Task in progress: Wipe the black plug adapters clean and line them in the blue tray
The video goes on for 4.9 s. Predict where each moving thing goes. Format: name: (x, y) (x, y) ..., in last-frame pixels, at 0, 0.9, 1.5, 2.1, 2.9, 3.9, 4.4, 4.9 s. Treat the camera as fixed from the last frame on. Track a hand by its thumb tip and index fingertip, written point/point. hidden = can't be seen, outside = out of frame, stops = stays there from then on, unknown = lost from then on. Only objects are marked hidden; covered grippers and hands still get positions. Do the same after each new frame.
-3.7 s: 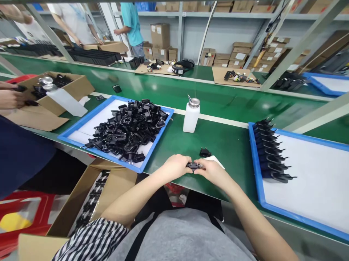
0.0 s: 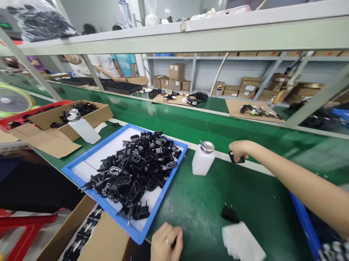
black adapter body: (237, 157) (214, 239) stops
white wiping cloth: (243, 242) (246, 251) (214, 140) (204, 143) stops
right hand: (232, 161)/(231, 158) (242, 241)/(238, 230) (218, 139)/(212, 136) (210, 147)/(202, 137) (209, 147)/(201, 137) (211, 145)/(204, 136) stops

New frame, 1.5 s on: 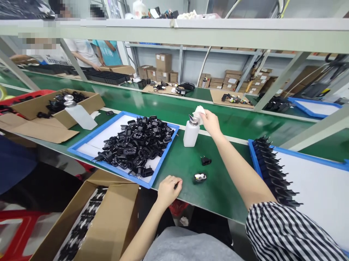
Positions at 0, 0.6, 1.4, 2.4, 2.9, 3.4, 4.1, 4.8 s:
white wiping cloth: (198, 114) (192, 116) stops
right hand: (201, 114)/(197, 113) (196, 120)/(190, 114) stops

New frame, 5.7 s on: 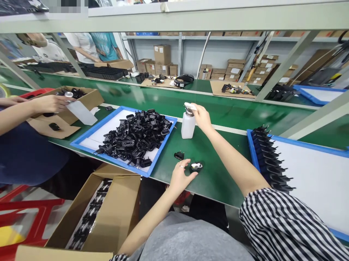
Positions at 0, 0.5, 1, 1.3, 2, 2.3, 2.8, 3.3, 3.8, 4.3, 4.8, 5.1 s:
black pronged adapter cap: (179, 156) (179, 156) (179, 156) (179, 156) (181, 156) (198, 166) (196, 165) (198, 166) stops
white wiping cloth: (190, 107) (201, 157) (202, 169) (216, 168) (218, 166) stops
left hand: (194, 172)/(190, 161) (195, 173)/(199, 164) (196, 174)/(199, 166) (192, 172)/(195, 159) (185, 159)/(185, 152) (199, 169)/(199, 154) (197, 174)/(196, 160) (195, 171)/(196, 163) (195, 171)/(196, 164) (193, 170)/(194, 169) stops
right hand: (194, 109)/(189, 104) (202, 157)/(198, 152) (206, 171)/(198, 166) (219, 164)/(214, 161) (220, 165)/(218, 158) (203, 172)/(202, 162) (200, 167)/(201, 165) (199, 171)/(199, 164) (199, 172)/(199, 164) (200, 173)/(201, 169) (199, 173)/(201, 170) (196, 174)/(198, 168)

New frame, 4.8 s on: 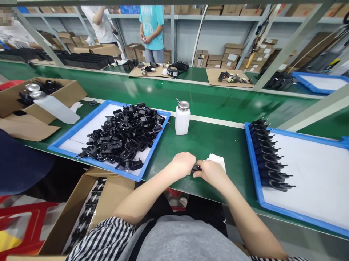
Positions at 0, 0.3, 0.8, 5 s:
black pronged adapter cap: (196, 167) (195, 166) (287, 202) (291, 196)
black adapter body: (196, 169) (194, 168) (284, 203) (282, 198)
left hand: (188, 170)/(189, 170) (190, 170)/(191, 169) (182, 169)/(181, 167) unknown
right hand: (194, 172)/(196, 169) (191, 173)/(193, 166) (281, 204)/(284, 193) (216, 162)/(215, 157)

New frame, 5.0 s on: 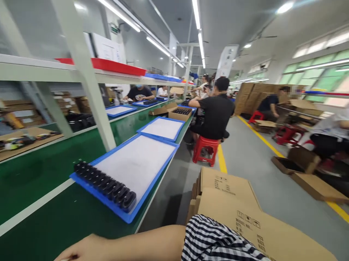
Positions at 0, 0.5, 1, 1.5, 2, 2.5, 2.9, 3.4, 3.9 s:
white wiping cloth: hidden (65, 253) outside outside outside hidden hidden outside outside

